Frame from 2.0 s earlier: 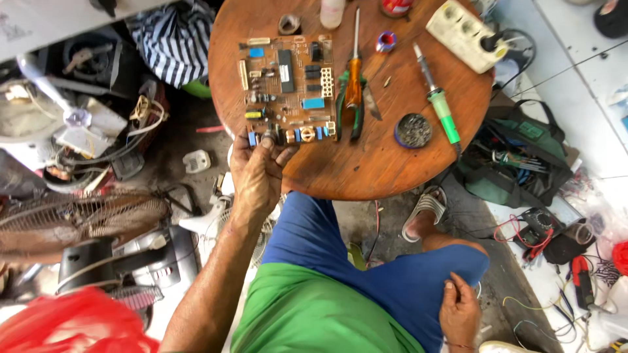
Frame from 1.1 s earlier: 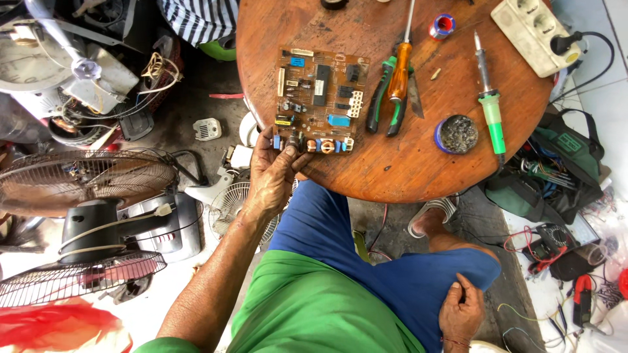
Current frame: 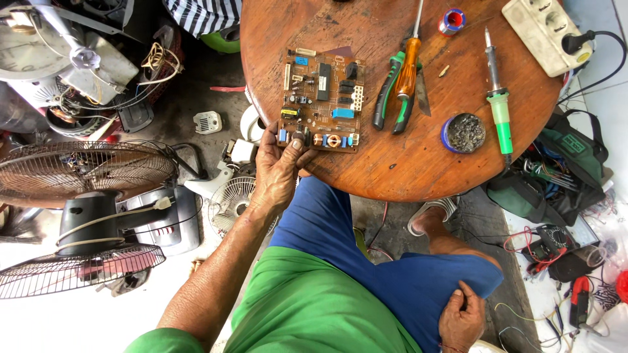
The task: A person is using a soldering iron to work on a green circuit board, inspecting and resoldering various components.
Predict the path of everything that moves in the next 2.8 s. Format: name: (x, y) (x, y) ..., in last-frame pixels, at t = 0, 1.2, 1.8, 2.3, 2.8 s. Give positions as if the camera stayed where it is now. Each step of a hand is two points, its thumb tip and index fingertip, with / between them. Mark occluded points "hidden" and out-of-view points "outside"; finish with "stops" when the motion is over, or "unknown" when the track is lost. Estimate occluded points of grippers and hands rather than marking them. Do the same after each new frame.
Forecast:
green and brown circuit board: (321, 101) (329, 113) (329, 113) (328, 107) (324, 106)
left hand: (298, 141)/(287, 121) (333, 250)/(329, 214) (334, 243)/(330, 207) (353, 168)/(347, 116) (350, 160)/(343, 121)
right hand: (459, 293)/(461, 282) (462, 285)/(464, 273) (442, 313)/(454, 306) (430, 285)/(432, 277) (436, 298)/(437, 289)

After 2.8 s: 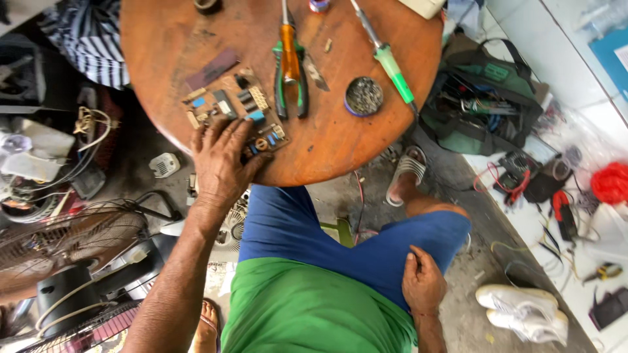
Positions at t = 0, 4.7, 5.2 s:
green and brown circuit board: (237, 113) (246, 128) (246, 128)
left hand: (271, 154)/(251, 120) outside unknown
right hand: (413, 256)/(412, 247) (405, 248)/(404, 240) (402, 247)/(400, 239)

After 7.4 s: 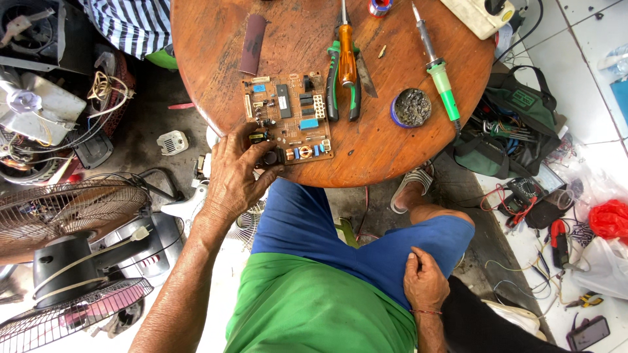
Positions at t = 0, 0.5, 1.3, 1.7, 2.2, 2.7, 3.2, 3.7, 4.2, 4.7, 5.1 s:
left hand: (282, 166)/(275, 142) (280, 165)/(276, 144) (289, 168)/(273, 144) (288, 167)/(273, 145) (289, 166)/(277, 145) (290, 162)/(284, 146) (266, 167)/(262, 152) (274, 163)/(265, 147) (259, 168)/(247, 148) (259, 167)/(253, 148) (265, 165)/(262, 147)
right hand: (413, 256)/(413, 248) (413, 255)/(414, 247) (363, 229)/(364, 222) (364, 233)/(364, 226) stops

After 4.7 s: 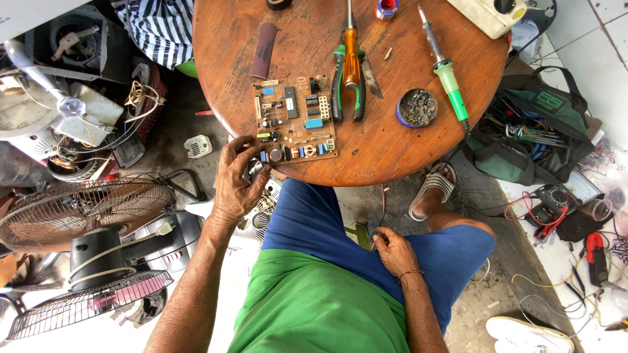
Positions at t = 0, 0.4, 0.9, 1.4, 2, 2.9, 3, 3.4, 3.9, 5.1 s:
green and brown circuit board: (294, 120) (294, 120) (296, 119) (285, 118) (289, 119) (286, 114) (287, 111) (295, 118) (283, 124) (267, 116)
green-handled soldering iron: (444, 69) (444, 69) (444, 69) (444, 69) (445, 69) (499, 150) (482, 164) (458, 180) (426, 197) (414, 201)
left hand: (268, 165)/(263, 147) (273, 163)/(270, 146) (275, 162)/(270, 146) (252, 153)/(252, 138) (249, 156)/(253, 135) (258, 154)/(256, 138) (266, 158)/(262, 140) (284, 168)/(277, 154) (299, 173)/(284, 159) (281, 157)/(246, 136)
right hand: (375, 237)/(376, 231) (375, 237)/(376, 231) (376, 236)/(377, 230) (469, 181)/(464, 181) (453, 95)/(442, 81) (492, 197)/(482, 174) (477, 207)/(463, 190) (420, 219)/(434, 208) (422, 241)/(433, 215) (416, 239)/(424, 213)

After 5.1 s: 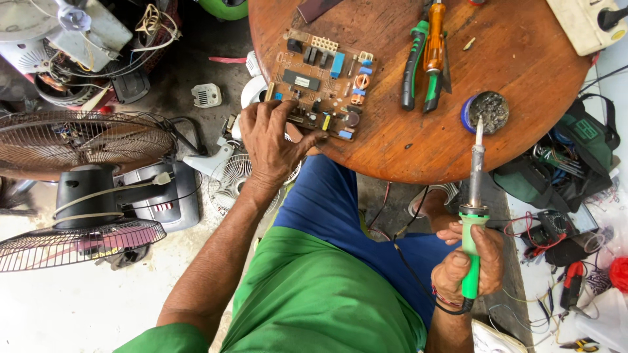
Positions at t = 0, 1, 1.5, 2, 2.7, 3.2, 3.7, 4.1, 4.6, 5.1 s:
green and brown circuit board: (322, 84) (330, 90) stops
left hand: (327, 134)/(292, 101) (308, 137)/(290, 119) (308, 136)/(290, 118) (318, 140)/(298, 123) (338, 136)/(314, 97) (338, 135)/(326, 103) (337, 134)/(329, 109) (338, 141)/(316, 104) (312, 145)/(281, 108) (322, 141)/(315, 101)
right hand: (465, 254)/(476, 228) (470, 257)/(478, 234) (472, 257)/(479, 235) (469, 257)/(473, 232) (466, 257)/(471, 234) (461, 256)/(466, 234) stops

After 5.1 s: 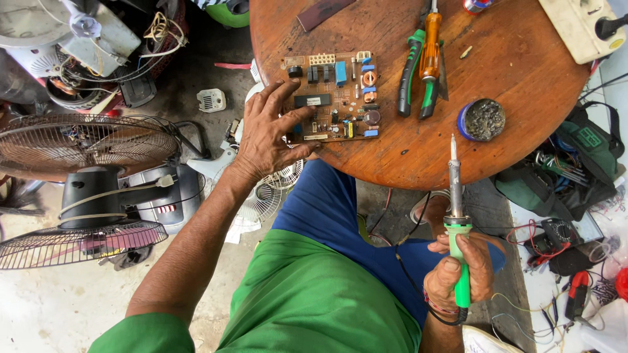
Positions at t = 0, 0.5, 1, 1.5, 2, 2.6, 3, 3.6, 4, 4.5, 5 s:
green and brown circuit board: (331, 97) (332, 97) (331, 96) (338, 112) (329, 81) (344, 129) (355, 121) (355, 130) (357, 139) stops
green-handled soldering iron: (457, 225) (449, 223) (452, 227) (451, 231) (455, 237) (462, 262) (380, 222) (376, 222) (371, 223) (369, 221) (366, 219)
left hand: (319, 146)/(312, 107) (316, 145)/(314, 109) (291, 147)/(304, 106) (306, 146)/(312, 126) (278, 89)/(289, 86) (287, 104)/(303, 102) (304, 113)/(311, 94) (320, 154)/(317, 141) (325, 167)/(321, 148) (320, 158)/(319, 149) (320, 159)/(319, 148)
right hand: (453, 261)/(459, 238) (447, 259)/(451, 236) (449, 263)/(454, 240) (447, 267)/(454, 243) (453, 275)/(461, 248) (460, 301)/(473, 277) (378, 256)/(386, 236) (373, 253)/(384, 231) (372, 251)/(378, 231) (366, 252)/(370, 231) (365, 249)/(369, 229)

